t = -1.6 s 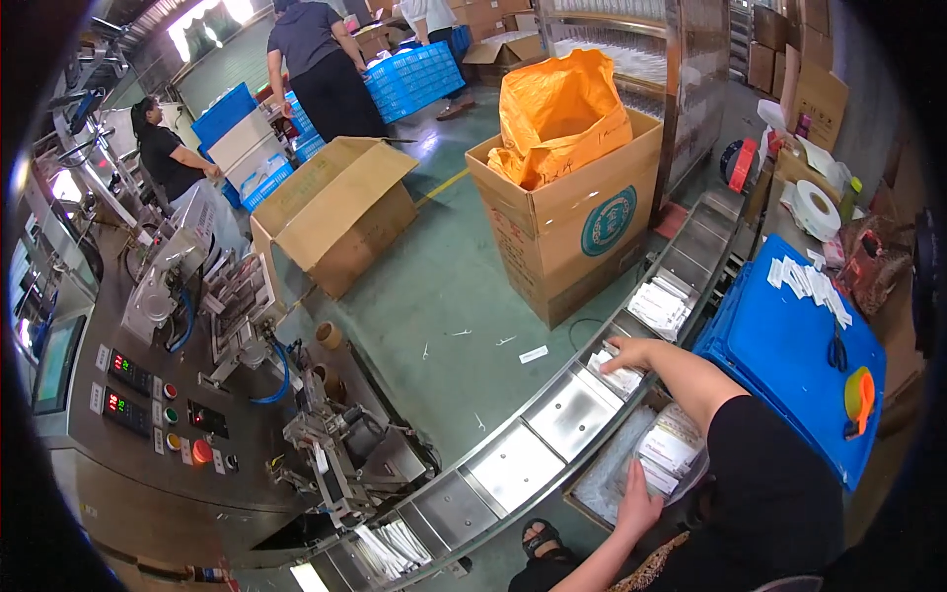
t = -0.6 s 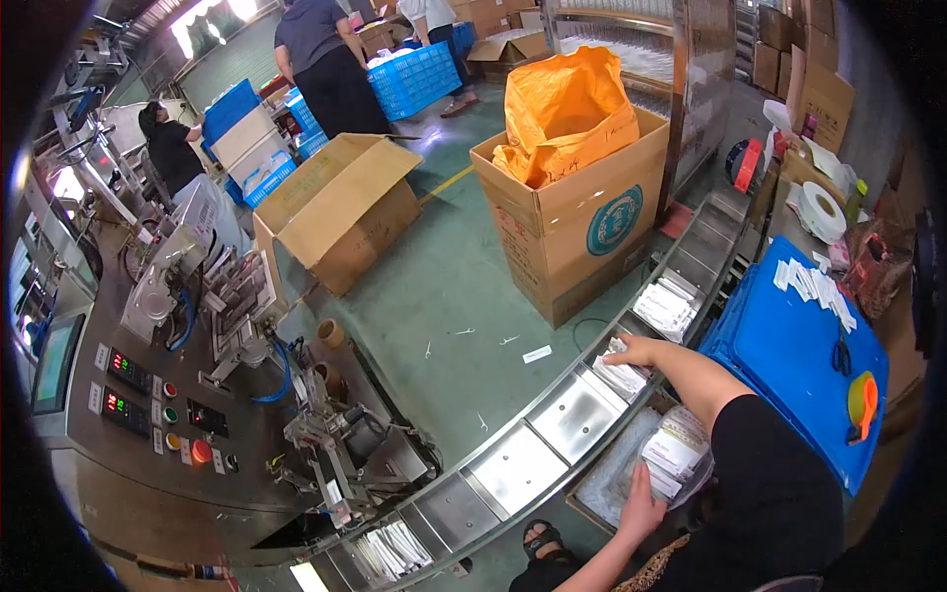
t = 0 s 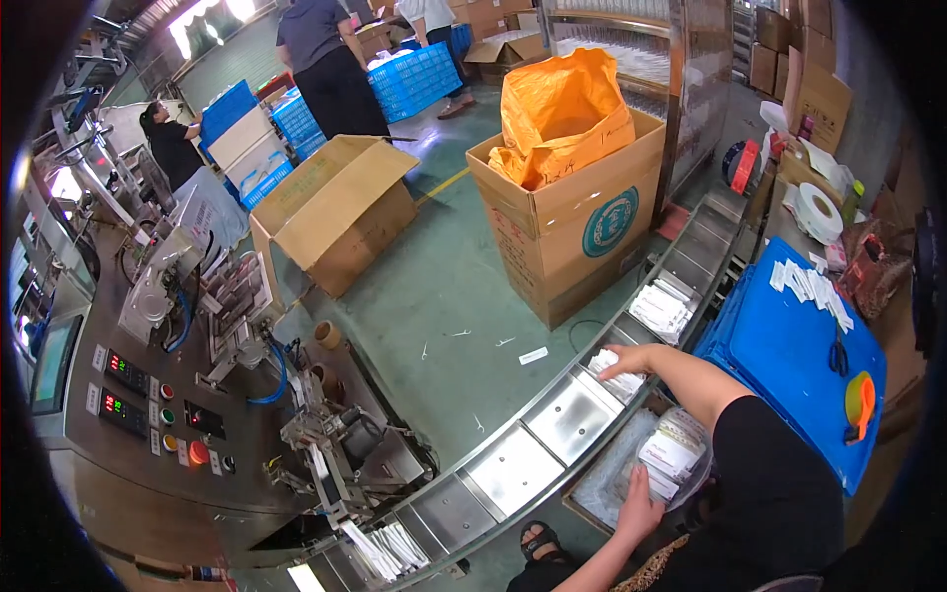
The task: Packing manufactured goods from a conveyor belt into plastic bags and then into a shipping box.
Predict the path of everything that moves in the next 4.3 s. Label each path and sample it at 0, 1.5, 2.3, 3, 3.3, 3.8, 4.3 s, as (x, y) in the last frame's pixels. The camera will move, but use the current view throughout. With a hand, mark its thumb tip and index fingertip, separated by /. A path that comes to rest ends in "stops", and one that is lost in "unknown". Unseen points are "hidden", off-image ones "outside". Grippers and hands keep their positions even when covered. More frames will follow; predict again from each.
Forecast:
bunch of white packets: (617, 371) (682, 390) (667, 451) hidden hidden hidden hidden
right hand: (601, 380)/(607, 352) (693, 397)/(686, 365) (659, 408)/(658, 384) (651, 323)/(667, 305) (647, 324)/(668, 305) (633, 330)/(639, 332) (645, 340)/(646, 326)

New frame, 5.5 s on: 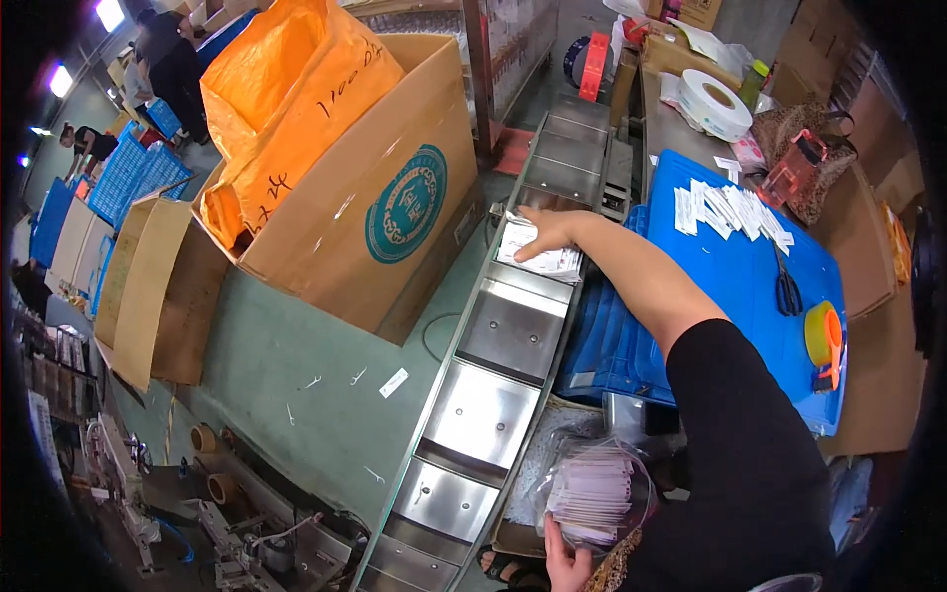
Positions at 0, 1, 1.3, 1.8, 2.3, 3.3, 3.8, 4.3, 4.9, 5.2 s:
bunch of white packets: (539, 247) (532, 246) (545, 201) (601, 384) (577, 491) hidden hidden hidden hidden hidden
small bunch of white packets: hidden hidden (542, 250) (542, 250) (542, 250) (542, 250) (538, 247) (535, 261) (560, 198) (603, 449)
left hand: (581, 548)/(551, 521) (587, 544)/(551, 516) (586, 540)/(551, 513) (581, 531)/(541, 505) (586, 547)/(539, 528) (592, 540)/(546, 521) (589, 540)/(548, 520) (589, 542)/(550, 520) (589, 538)/(540, 516) (589, 523)/(542, 503)
right hand: (522, 262)/(524, 208) (529, 261)/(523, 209) (545, 210)/(549, 165) (602, 411)/(587, 364) (569, 519)/(559, 461) (548, 246)/(553, 215) (522, 253)/(527, 205) (531, 278)/(515, 239) (554, 201)/(557, 165) (602, 429)/(580, 379)

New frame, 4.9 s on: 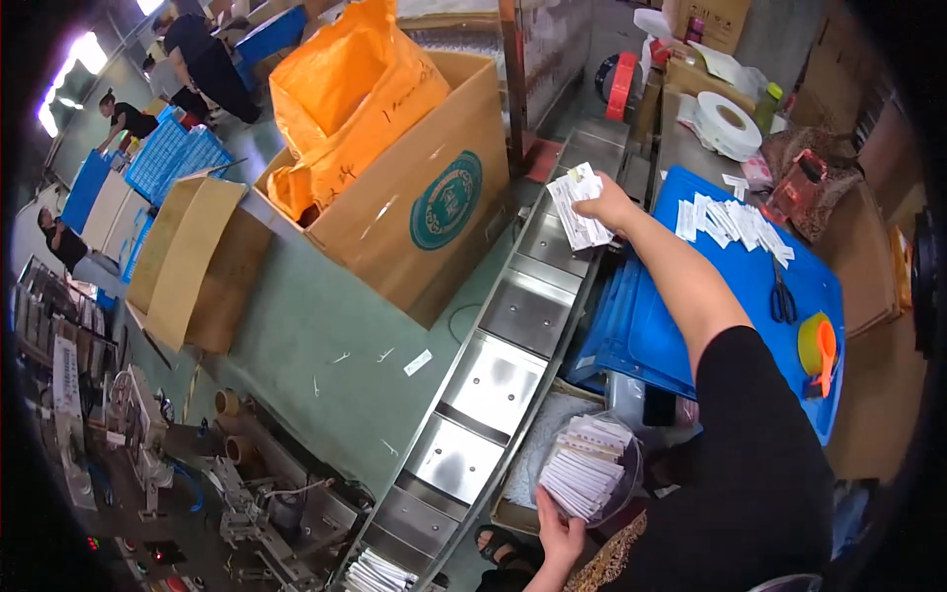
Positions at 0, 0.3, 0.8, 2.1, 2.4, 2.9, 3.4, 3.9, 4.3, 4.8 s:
small bunch of white packets: (580, 206) (596, 410) (570, 485) hidden hidden hidden hidden hidden hidden hidden
single white packet: hidden hidden hidden hidden hidden (558, 259) (575, 431) (564, 418) (573, 424) (581, 432)
right hand: (578, 209)/(583, 178) (600, 404)/(585, 359) (566, 482)/(568, 418) (542, 256)/(564, 231) (531, 256)/(552, 253) (566, 276)/(560, 258) (593, 430)/(587, 421) (579, 426)/(572, 408) (575, 435)/(584, 406) (580, 449)/(588, 412)

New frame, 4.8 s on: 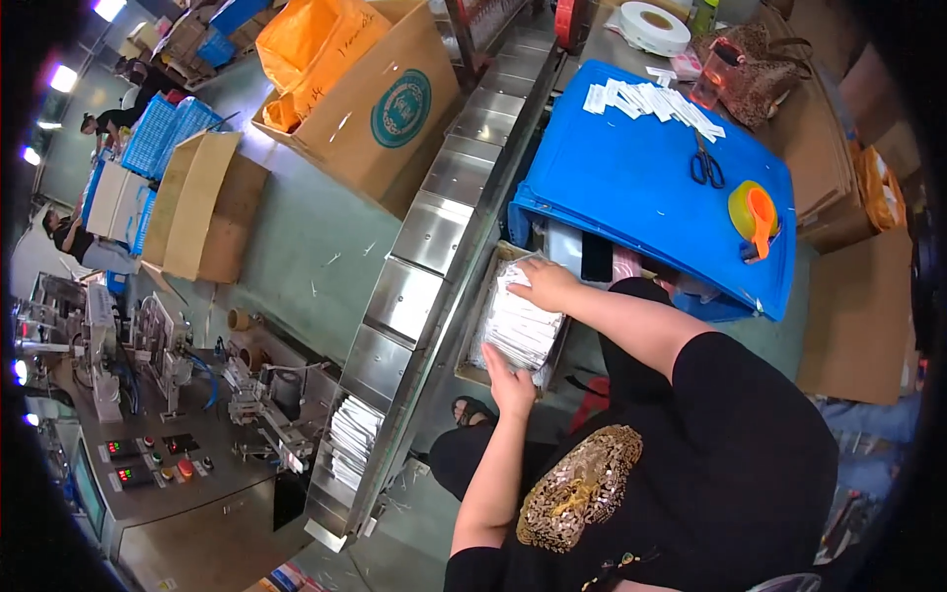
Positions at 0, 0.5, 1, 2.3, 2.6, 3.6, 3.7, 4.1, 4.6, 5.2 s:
clear plastic bag: (522, 318) (523, 317) (522, 318) (522, 325) (522, 322) (530, 336) (547, 348) (746, 422) (759, 399) (789, 419)
left hand: (521, 371)/(486, 343) (523, 370)/(488, 342) (522, 372)/(487, 344) (524, 369)/(489, 345) (527, 366)/(493, 341) (495, 372)/(490, 372) (504, 393)/(504, 393) (681, 506)/(678, 506) (755, 408)/(733, 303) (767, 415)/(738, 322)
right hand: (513, 289)/(522, 260) (512, 302)/(514, 270) (496, 297)/(503, 276) (508, 343)/(502, 278) (510, 351)/(499, 297) (571, 310)/(574, 322) (600, 305)/(604, 319) (811, 352)/(802, 359) (834, 310)/(819, 275) (855, 401)/(838, 314)

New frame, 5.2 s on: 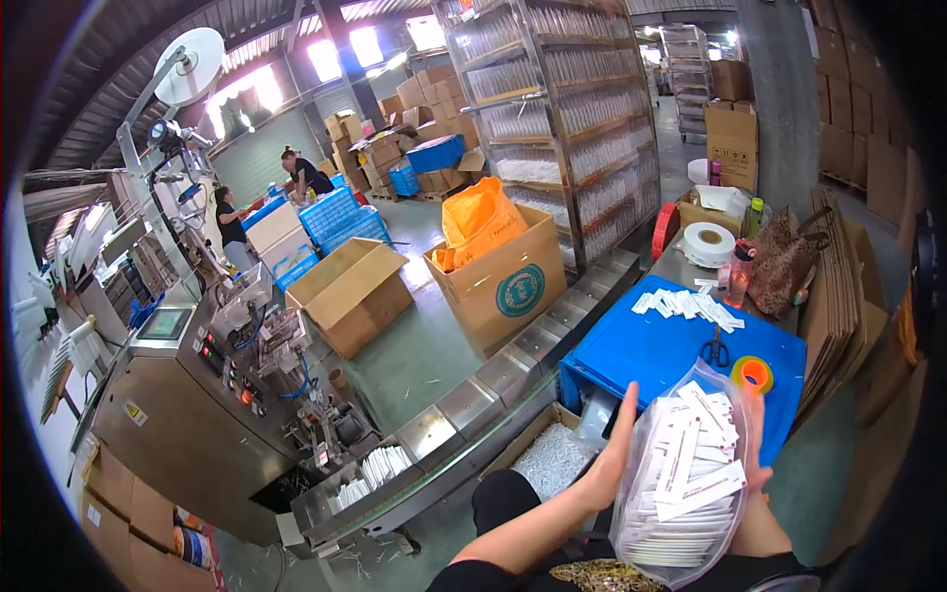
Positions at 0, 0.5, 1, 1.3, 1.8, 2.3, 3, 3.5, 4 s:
clear plastic bag: (687, 477) (672, 478) (679, 469) (684, 469) (679, 473) (676, 478) (679, 468) (672, 480) (643, 492)
left hand: (633, 435)/(638, 397) (624, 520)/(638, 434) (646, 489)/(630, 437) (642, 492)/(629, 436) unknown
right hand: (778, 465)/(745, 394) (747, 441)/(706, 415) (707, 440)/(673, 416) (687, 435)/(656, 409) (664, 440)/(637, 409) (650, 448)/(624, 409) unknown

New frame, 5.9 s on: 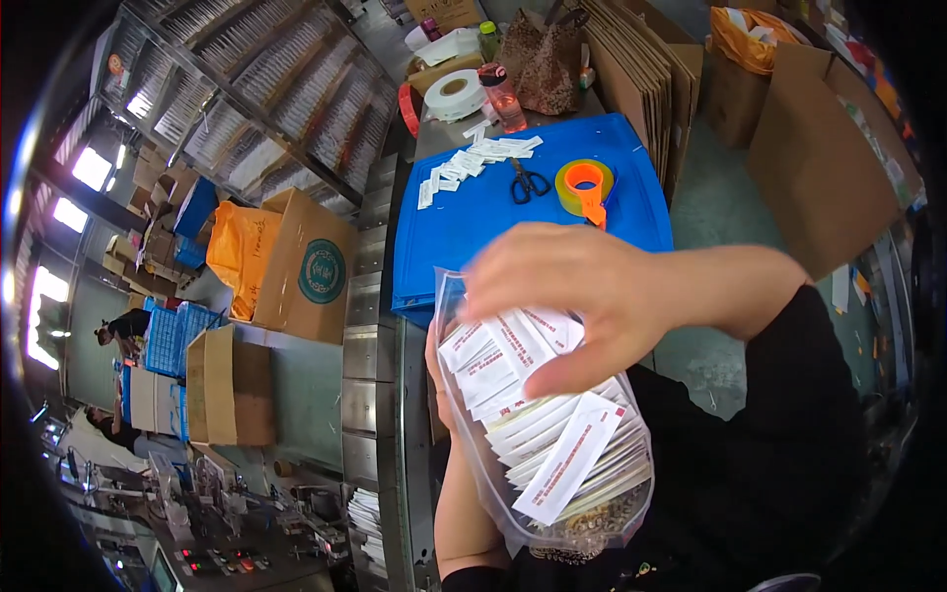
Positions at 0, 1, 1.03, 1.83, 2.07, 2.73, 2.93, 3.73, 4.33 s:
clear plastic bag: (545, 414) (546, 416) (548, 415) (546, 406) (546, 396) (549, 358) (533, 390) (506, 399) (518, 394)
left hand: (432, 369)/(446, 314) (447, 348)/(469, 321) (448, 348)/(468, 321) (647, 541)/(614, 506) (584, 537)/(588, 520) (522, 422)/(525, 368) (620, 364)/(627, 324) (587, 355)/(598, 318) (600, 352)/(604, 315)
right hand: (543, 396)/(478, 287) (573, 474)/(550, 463) (573, 474)/(548, 460) (452, 299)/(461, 289) (479, 263)/(486, 253) (615, 239)/(563, 230) (621, 255)/(568, 242) (566, 284)/(513, 282) (575, 273)/(530, 271)

